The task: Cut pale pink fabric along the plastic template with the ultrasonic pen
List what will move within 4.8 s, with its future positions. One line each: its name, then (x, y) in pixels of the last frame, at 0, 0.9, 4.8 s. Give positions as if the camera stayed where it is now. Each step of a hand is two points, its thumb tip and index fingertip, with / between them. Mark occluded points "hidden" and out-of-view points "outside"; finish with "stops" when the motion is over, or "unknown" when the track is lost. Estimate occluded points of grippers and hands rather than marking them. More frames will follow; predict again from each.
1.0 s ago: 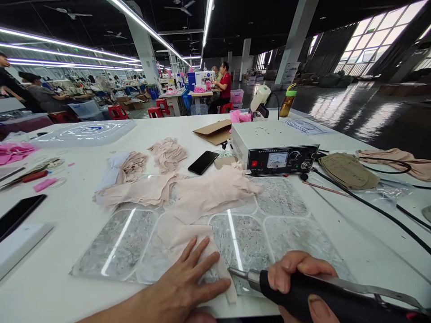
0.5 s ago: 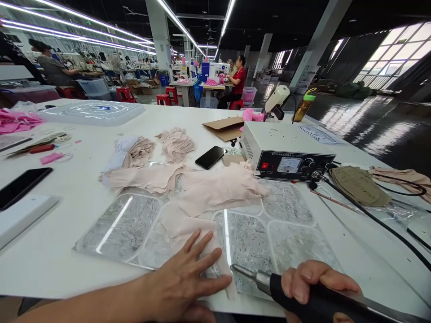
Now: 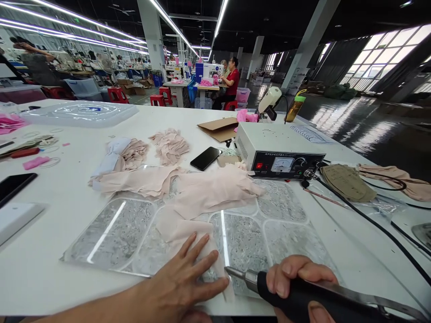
black ultrasonic pen with metal tip: (327, 301) (308, 285) (292, 263)
left hand: outside/(228, 283) (200, 316)/(228, 282) (221, 261)/(216, 245)
right hand: (316, 291)/(306, 279) (291, 271)/(288, 269) (290, 259)/(286, 249)

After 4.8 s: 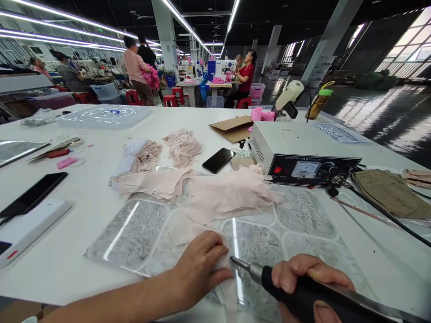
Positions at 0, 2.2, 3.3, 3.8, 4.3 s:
black ultrasonic pen with metal tip: (327, 300) outside hidden hidden hidden
pale pink fabric piece: (202, 253) (215, 258) (216, 264) (213, 261) (213, 261)
left hand: (235, 273)/(229, 255) (220, 262)/(227, 266) (258, 264)/(250, 267) (258, 267)/(253, 274) (261, 283)/(254, 286)
right hand: (324, 294)/(318, 280) outside outside outside outside

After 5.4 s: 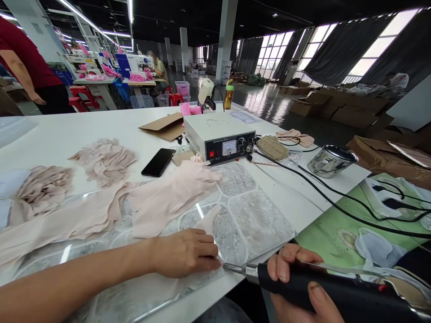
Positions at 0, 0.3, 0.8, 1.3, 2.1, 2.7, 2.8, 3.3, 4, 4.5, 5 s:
black ultrasonic pen with metal tip: (330, 291) (327, 286) (323, 286) (328, 287) (327, 283) (322, 281) (321, 280) (318, 280) (316, 284) (336, 297) (337, 297)
left hand: (215, 264)/(219, 269) (216, 265)/(219, 264) (216, 264)/(218, 265) (215, 263)/(220, 267) (213, 265)/(218, 268) (213, 266)/(217, 269) (213, 265)/(217, 268) (213, 265)/(216, 269) (214, 266)/(216, 269) (214, 267)/(220, 267) (211, 259)/(219, 259)
right hand: (315, 280)/(300, 260) (316, 280)/(301, 263) (323, 285)/(306, 266) (318, 280)/(307, 266) (323, 280)/(309, 265) (311, 276)/(302, 268) (313, 275)/(302, 265) (308, 276)/(298, 266) (305, 278)/(295, 268) (312, 288)/(300, 273) (309, 283)/(302, 274)

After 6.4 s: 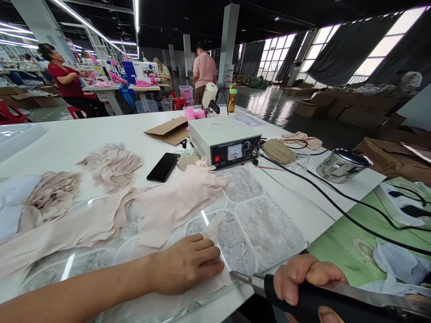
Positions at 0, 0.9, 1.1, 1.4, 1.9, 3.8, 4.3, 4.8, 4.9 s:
black ultrasonic pen with metal tip: (335, 303) (319, 284) (319, 283) (314, 279) (315, 279) (313, 278) (318, 274) (342, 299) (346, 303)
left hand: (215, 270)/(224, 268) (213, 268)/(222, 267) (211, 268)/(223, 266) (211, 269)/(224, 266) (212, 267)/(221, 264) (212, 262)/(221, 259) (212, 262)/(222, 259) (199, 278)/(209, 270) (200, 284)/(209, 274)
right hand: (330, 305)/(317, 284) (308, 280)/(301, 269) (308, 279)/(300, 266) (302, 273)/(297, 263) (306, 275)/(298, 264) (298, 269)/(292, 260) (296, 267)/(292, 261) unknown

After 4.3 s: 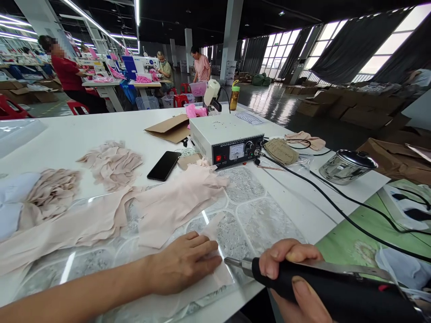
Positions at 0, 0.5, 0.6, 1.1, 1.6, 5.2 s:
black ultrasonic pen with metal tip: (325, 284) (352, 312) (356, 316) (359, 311) (340, 293) hidden
pale pink fabric piece: (184, 282) (187, 285) (189, 288) (201, 286) (202, 278) (192, 294)
left hand: (213, 264)/(223, 261) (200, 281)/(210, 272) (201, 287)/(210, 276) (219, 289)/(228, 277) (213, 278)/(221, 263) (205, 274)/(220, 254)

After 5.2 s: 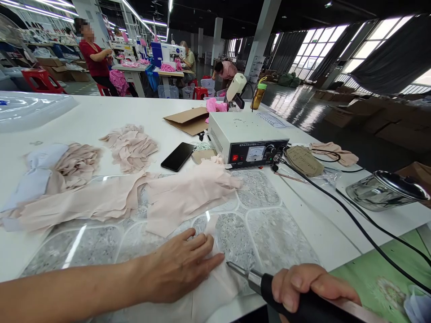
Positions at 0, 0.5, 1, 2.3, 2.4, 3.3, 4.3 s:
black ultrasonic pen with metal tip: hidden hidden hidden (337, 275) (337, 274) (335, 270) (326, 262)
pale pink fabric piece: (192, 289) (191, 287) (194, 291) (193, 270) (193, 269) (190, 267) (186, 268)
left hand: (207, 272)/(224, 256) (209, 278)/(224, 256) (206, 302)/(221, 280) (210, 266)/(226, 247) (209, 265)/(227, 247) (210, 272)/(226, 248) (210, 269)/(224, 242)

